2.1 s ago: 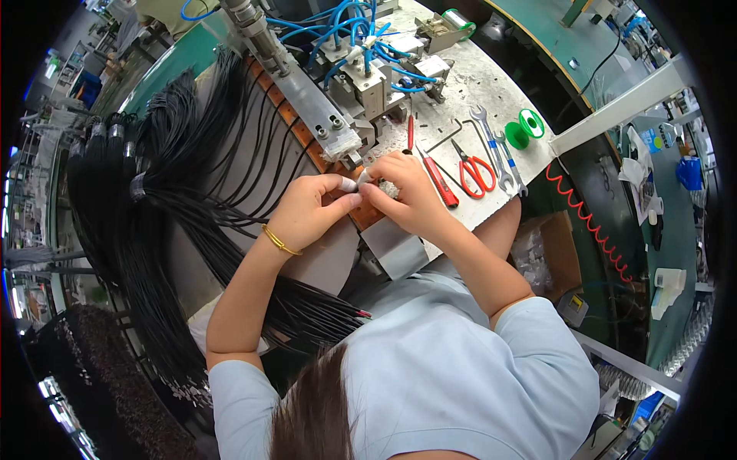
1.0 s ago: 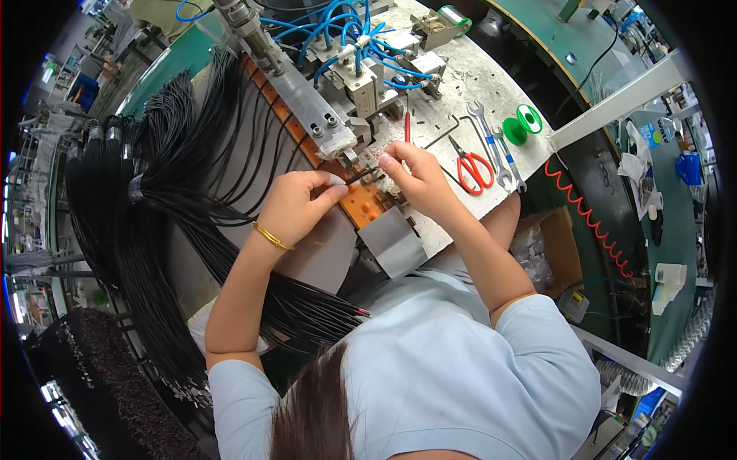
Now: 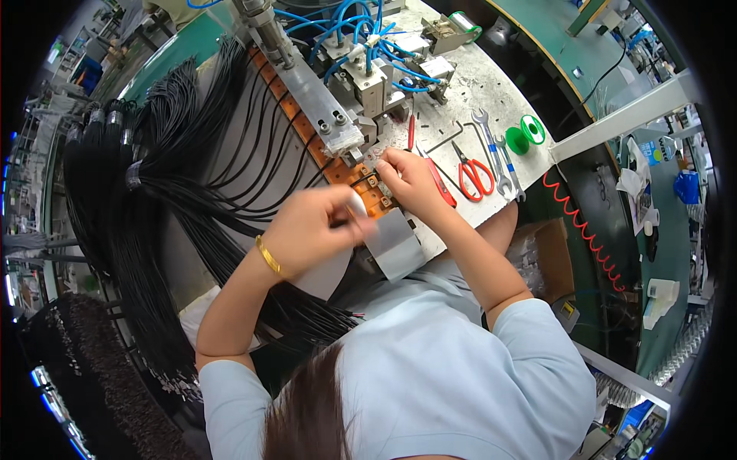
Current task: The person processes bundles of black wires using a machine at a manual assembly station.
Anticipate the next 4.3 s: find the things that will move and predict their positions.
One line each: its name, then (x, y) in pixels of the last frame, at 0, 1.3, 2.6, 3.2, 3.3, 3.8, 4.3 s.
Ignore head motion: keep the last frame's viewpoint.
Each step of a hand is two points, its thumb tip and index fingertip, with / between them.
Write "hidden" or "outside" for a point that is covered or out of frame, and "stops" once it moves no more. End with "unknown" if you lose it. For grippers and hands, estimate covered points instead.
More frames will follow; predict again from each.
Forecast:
black wire: (356, 183) (350, 186) (352, 185) (349, 185) (339, 181) (344, 188) (348, 188)
left hand: (364, 233)/(358, 230) (357, 198)/(348, 201) (336, 196)/(326, 191) (345, 192)/(332, 187) (349, 193)/(337, 191) (350, 194)/(346, 195) (351, 194)/(343, 198)
right hand: (379, 167)/(387, 174) (365, 190)/(366, 182) (373, 166)/(380, 175) (376, 165)/(384, 174) (376, 167)/(383, 170) (364, 191)/(364, 183) (366, 178)/(369, 176)

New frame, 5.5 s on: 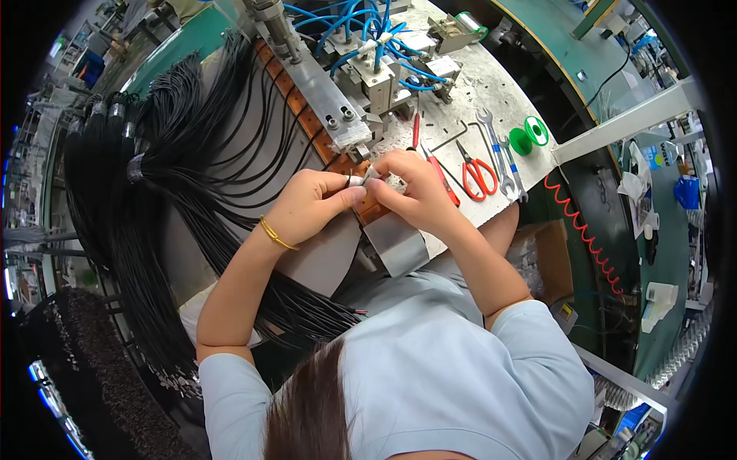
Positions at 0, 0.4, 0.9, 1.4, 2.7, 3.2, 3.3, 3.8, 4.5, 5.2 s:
handful of black wires: hidden hidden hidden hidden hidden hidden hidden (284, 292) (345, 276) (331, 178)
left hand: (360, 196)/(352, 207) (357, 186)/(348, 196) (351, 187)/(344, 186) (345, 189)/(336, 183) (360, 194)/(353, 192) (339, 193)/(332, 188) (327, 205)/(322, 198) (186, 218)/(191, 207) (331, 255)/(339, 244) (359, 190)/(355, 200)
right hand: (373, 186)/(375, 179) (373, 186)/(375, 180) (383, 166)/(388, 173) (384, 160)/(390, 168) (377, 173)/(378, 175) (383, 161)/(389, 169) (385, 161)/(391, 169) (384, 162)/(391, 169) (384, 160)/(396, 170) (371, 183)/(372, 178)

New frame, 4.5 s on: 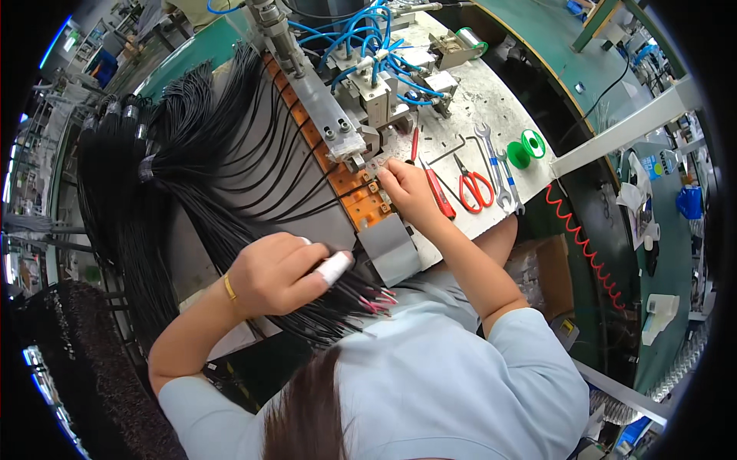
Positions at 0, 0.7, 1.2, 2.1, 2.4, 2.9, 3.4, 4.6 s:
handful of black wires: (340, 282) (330, 188) (326, 187) (338, 190) (341, 195) (336, 191) stops
left hand: (323, 258)/(330, 248) (353, 198)/(349, 208) (351, 198)/(347, 205) (349, 191)/(343, 187) (356, 202)/(352, 212) (356, 204)/(355, 204) (346, 185)/(335, 188) (356, 200)/(348, 203)
right hand: (380, 172)/(391, 181) (365, 192)/(366, 187) (370, 194)/(367, 185) (381, 174)/(389, 180) (366, 189)/(369, 184) (371, 188)/(371, 185) (380, 174)/(388, 182) (367, 196)/(369, 189)

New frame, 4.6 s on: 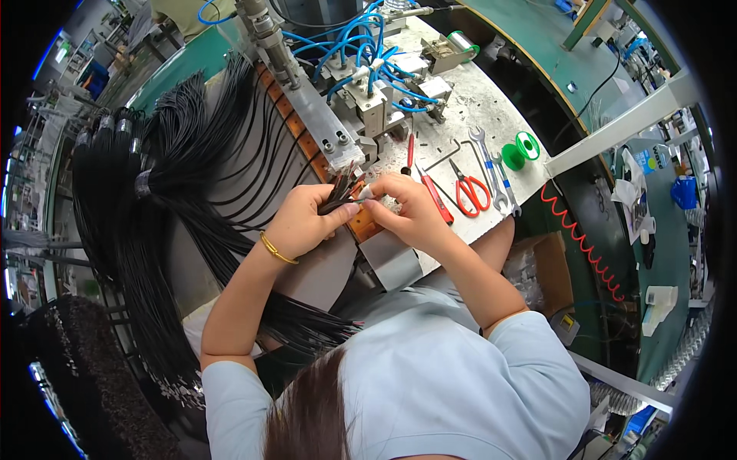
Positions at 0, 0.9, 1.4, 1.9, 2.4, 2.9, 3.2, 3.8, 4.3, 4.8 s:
handful of black wires: (334, 198) (334, 198) (333, 201) (330, 201) (322, 199) (312, 190) (308, 191) (300, 182) (299, 181) (304, 206)
left hand: (358, 211)/(349, 214) (338, 206)/(328, 199) (342, 214)/(333, 202) (340, 211)/(331, 201) (342, 207)/(341, 200) (331, 193)/(328, 192) (329, 191)/(323, 195) (319, 187)/(311, 190) (319, 186)/(313, 185) (334, 216)/(331, 223)
right hand: (369, 206)/(370, 199) (382, 183)/(387, 185) (378, 183)/(383, 191) (379, 185)/(386, 189) (385, 184)/(389, 187) (368, 171)/(367, 162) (366, 174)/(359, 168) (365, 174)/(356, 169) (370, 170)/(358, 166) (369, 176)/(366, 168)

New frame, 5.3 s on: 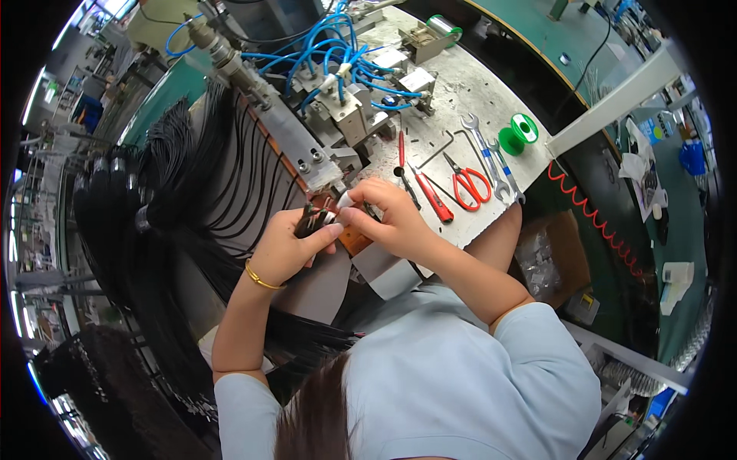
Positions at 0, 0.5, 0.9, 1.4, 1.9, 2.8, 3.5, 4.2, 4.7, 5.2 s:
handful of black wires: (309, 223) (309, 217) (304, 208) (316, 216) (317, 220) (305, 215) (321, 223) (314, 218) (318, 219) (309, 212)
left hand: (339, 226)/(336, 230) (340, 224)/(338, 223) (330, 218)/(327, 212) (337, 220)/(336, 220) (344, 226)/(341, 223) (331, 211)/(330, 213) (330, 224)/(322, 216) (340, 224)/(337, 219) (341, 222)/(336, 216) (328, 214)/(326, 212)
right hand: (348, 214)/(350, 204) (354, 215)/(355, 208) (363, 200)/(370, 199) (370, 191)/(375, 194) (354, 217)/(356, 211) (364, 193)/(371, 196) (365, 192)/(373, 190) (353, 214)/(358, 210) (351, 220)/(353, 211) (361, 197)/(368, 200)

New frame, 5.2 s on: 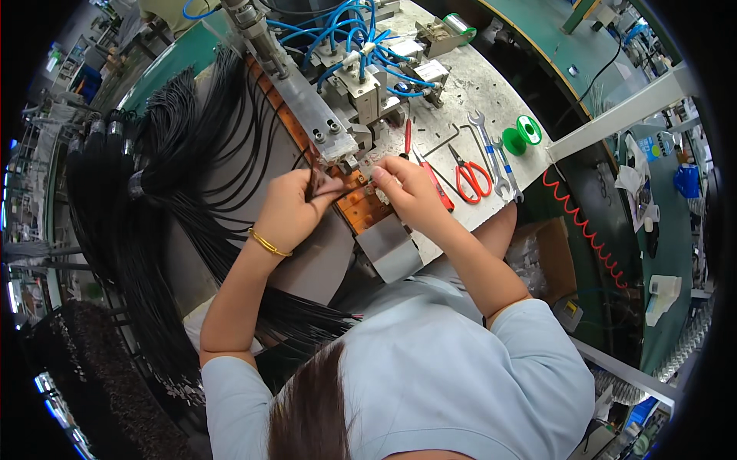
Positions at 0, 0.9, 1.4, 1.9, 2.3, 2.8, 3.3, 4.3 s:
left hand: (336, 190)/(333, 188) (349, 197)/(344, 196) (353, 202)/(347, 195) (341, 200)/(328, 203) (344, 195)/(332, 197) (341, 186)/(338, 186) (341, 183)/(336, 192) (350, 199)/(348, 200)
right hand: (371, 176)/(377, 181) (362, 195)/(365, 189) (368, 185)/(369, 180) (375, 173)/(386, 173) (381, 169)/(387, 170) (390, 183)/(390, 181) (384, 186)/(383, 181) (363, 196)/(363, 187)

